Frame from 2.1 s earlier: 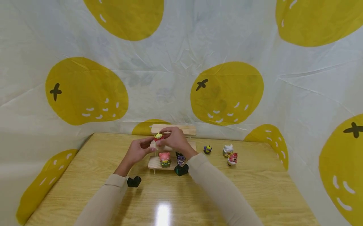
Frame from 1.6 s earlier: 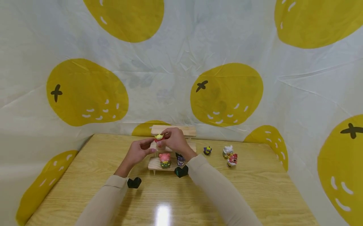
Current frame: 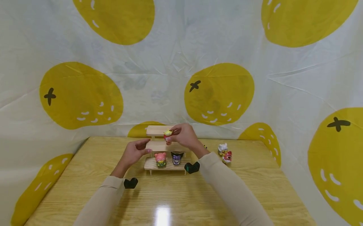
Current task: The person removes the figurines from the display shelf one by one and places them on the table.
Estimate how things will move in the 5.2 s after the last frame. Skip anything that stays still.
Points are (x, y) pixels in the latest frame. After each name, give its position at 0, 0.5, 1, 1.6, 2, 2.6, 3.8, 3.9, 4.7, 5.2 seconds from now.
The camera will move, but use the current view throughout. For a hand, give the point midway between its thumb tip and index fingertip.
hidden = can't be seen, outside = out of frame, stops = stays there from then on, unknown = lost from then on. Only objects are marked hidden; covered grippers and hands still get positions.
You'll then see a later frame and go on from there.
yellow and red figurine: (168, 137) (173, 136) (179, 135) (185, 135) (188, 135) (192, 136) (201, 137) (201, 138) (203, 139) (205, 140)
right hand: (170, 136) (176, 135) (182, 135) (189, 135) (191, 135) (195, 135) (204, 136) (204, 137) (207, 139) (208, 140)

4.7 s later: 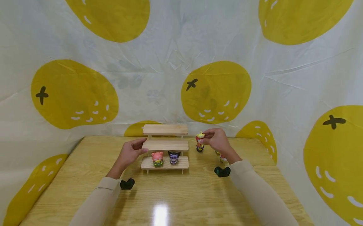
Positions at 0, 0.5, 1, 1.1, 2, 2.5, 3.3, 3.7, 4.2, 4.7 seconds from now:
yellow and red figurine: (200, 139) (201, 140) (203, 142) (203, 142) (204, 144) (204, 145) (205, 147) stops
right hand: (203, 139) (205, 139) (206, 141) (206, 141) (207, 143) (208, 144) (208, 145) stops

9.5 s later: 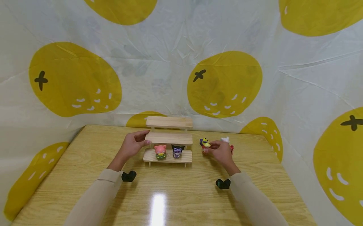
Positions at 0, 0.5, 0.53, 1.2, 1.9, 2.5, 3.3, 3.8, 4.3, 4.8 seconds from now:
black and purple figurine: (178, 151) (178, 151) (178, 151) (178, 151) (178, 151) (178, 151) (180, 153) (184, 153) (188, 154) (191, 154)
right hand: (210, 147) (210, 147) (210, 147) (213, 146) (204, 148) (184, 151) (182, 152) (185, 152) (189, 154) (193, 154)

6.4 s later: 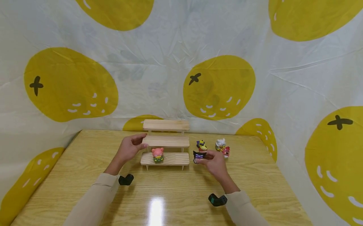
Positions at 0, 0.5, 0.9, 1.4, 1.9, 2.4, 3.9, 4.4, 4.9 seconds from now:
black and purple figurine: (199, 157) (203, 158) (205, 159) (207, 159) (209, 160) (211, 161) (217, 161) (219, 161) (221, 162)
right hand: (201, 158) (205, 158) (207, 159) (209, 160) (211, 160) (213, 160) (219, 160) (221, 161) (223, 161)

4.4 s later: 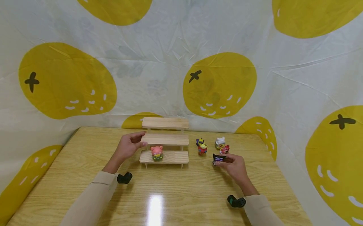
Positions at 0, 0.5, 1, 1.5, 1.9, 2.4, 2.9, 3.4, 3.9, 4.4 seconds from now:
black and purple figurine: (219, 160) (221, 160) (223, 161) (224, 161) stops
right hand: (221, 159) (223, 160) (225, 160) (227, 161) stops

